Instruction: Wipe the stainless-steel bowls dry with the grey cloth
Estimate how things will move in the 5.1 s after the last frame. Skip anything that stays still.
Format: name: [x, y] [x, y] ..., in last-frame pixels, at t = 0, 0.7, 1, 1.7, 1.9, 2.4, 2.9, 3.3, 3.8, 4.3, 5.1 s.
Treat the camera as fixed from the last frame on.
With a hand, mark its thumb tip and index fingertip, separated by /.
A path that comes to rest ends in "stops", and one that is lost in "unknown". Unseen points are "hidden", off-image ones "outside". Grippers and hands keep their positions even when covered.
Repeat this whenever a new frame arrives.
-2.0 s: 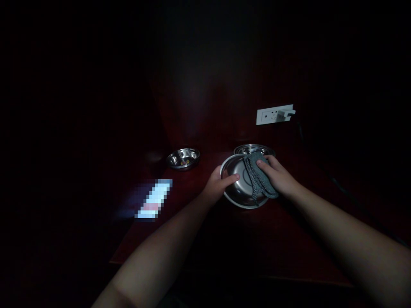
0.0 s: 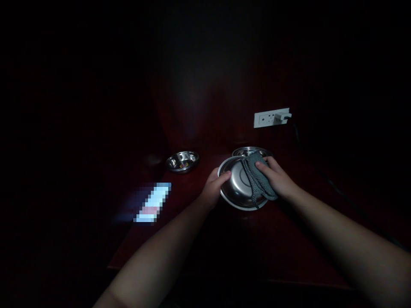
stainless-steel bowl: [243, 183] [243, 172] [244, 172] [241, 174] stops
left hand: [230, 173]/[229, 168] [240, 184]/[236, 172] [241, 183]/[236, 170] [238, 180]/[233, 167] [240, 181]/[236, 167] [242, 185]/[237, 167] [240, 182]/[235, 168] [240, 182]/[236, 169] [240, 181]/[237, 169] [238, 180]/[234, 169] [242, 183]/[240, 167]
right hand: [256, 163]/[257, 164] [263, 157]/[266, 160] [262, 158]/[265, 161] [259, 163]/[258, 158] [256, 164]/[258, 159] [256, 163]/[257, 158] [254, 166]/[255, 158] [255, 165]/[256, 157] [256, 162]/[256, 158] [257, 163]/[257, 159] [257, 163]/[262, 160]

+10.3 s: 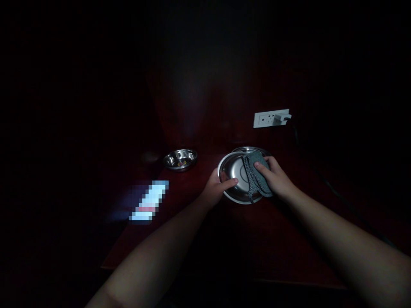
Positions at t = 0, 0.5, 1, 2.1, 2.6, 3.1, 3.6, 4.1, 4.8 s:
grey cloth: [258, 175] [262, 167] [260, 169] [259, 169] [259, 170] [259, 171] stops
right hand: [255, 163]/[258, 162] [265, 156]/[265, 159] [261, 157]/[262, 160] [260, 159]/[262, 161] [259, 159]/[262, 161] [259, 159]/[261, 160] [258, 159]/[260, 160] stops

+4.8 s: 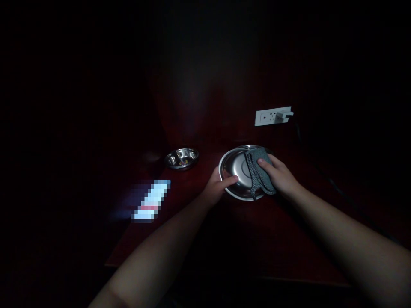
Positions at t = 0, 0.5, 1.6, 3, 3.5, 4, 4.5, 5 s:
stainless-steel bowl: [243, 175] [244, 174] [240, 177] [242, 190] [243, 191] [244, 192] [243, 194] [249, 173]
grey cloth: [260, 171] [259, 173] [256, 177] [256, 184] [257, 184] [259, 185] [260, 186] [267, 168]
left hand: [239, 178]/[235, 164] [243, 179]/[242, 164] [233, 174]/[228, 166] [233, 171]/[231, 172] [234, 171]/[233, 172] [235, 172]/[235, 173] [235, 171]/[236, 172] [238, 181]/[238, 165]
right hand: [258, 159]/[254, 156] [252, 166]/[254, 155] [251, 165]/[250, 157] [249, 171]/[242, 165] [250, 171]/[243, 165] [250, 173]/[244, 165] [251, 175]/[244, 165] [262, 156]/[266, 151]

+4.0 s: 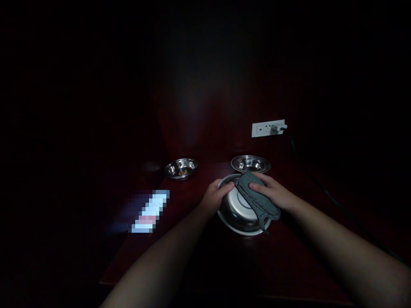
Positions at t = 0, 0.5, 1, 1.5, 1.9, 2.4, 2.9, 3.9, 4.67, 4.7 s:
stainless-steel bowl: [243, 204] [242, 206] [248, 185] [245, 187] [245, 188] [244, 189] [244, 191] [239, 189] [242, 190] [243, 189]
grey cloth: [258, 198] [259, 199] [265, 180] [262, 182] [261, 184] [261, 186] [261, 188] [260, 182] [264, 181] [264, 181]
left hand: [234, 184]/[234, 185] [234, 183]/[235, 183] [237, 193]/[237, 177] [238, 191]/[234, 177] [239, 191]/[236, 175] [239, 191]/[237, 176] [238, 191]/[238, 176] [229, 183]/[229, 174] [230, 186]/[228, 178] [230, 185]/[228, 178]
right hand: [249, 185]/[242, 177] [250, 188]/[242, 177] [260, 169]/[263, 164] [258, 170]/[260, 169] [258, 172]/[259, 170] [259, 173]/[259, 173] [258, 176]/[257, 174] [259, 170]/[253, 173] [261, 167]/[259, 179] [261, 167]/[260, 178]

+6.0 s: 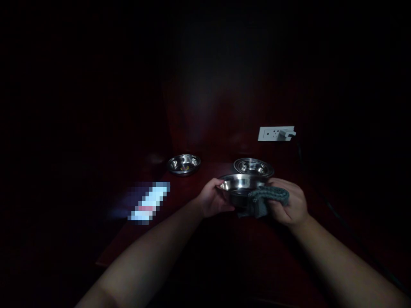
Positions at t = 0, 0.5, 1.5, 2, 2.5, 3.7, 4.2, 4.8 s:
grey cloth: [263, 200] [277, 174] [261, 184] [264, 187] [263, 187] [262, 188] [268, 185] [266, 188]
left hand: [222, 179]/[237, 188] [227, 192]/[227, 176] [230, 190]/[225, 168] [231, 195]/[231, 179] [230, 201]/[236, 191] [232, 200]/[235, 186] [239, 201]/[230, 173] [234, 196]/[228, 172]
right hand: [265, 198]/[268, 201] [290, 165]/[277, 174] [259, 177]/[259, 177] [258, 176]/[261, 174] [258, 178]/[263, 174] [257, 178]/[258, 174] [260, 174]/[261, 170] [266, 175]/[263, 176]

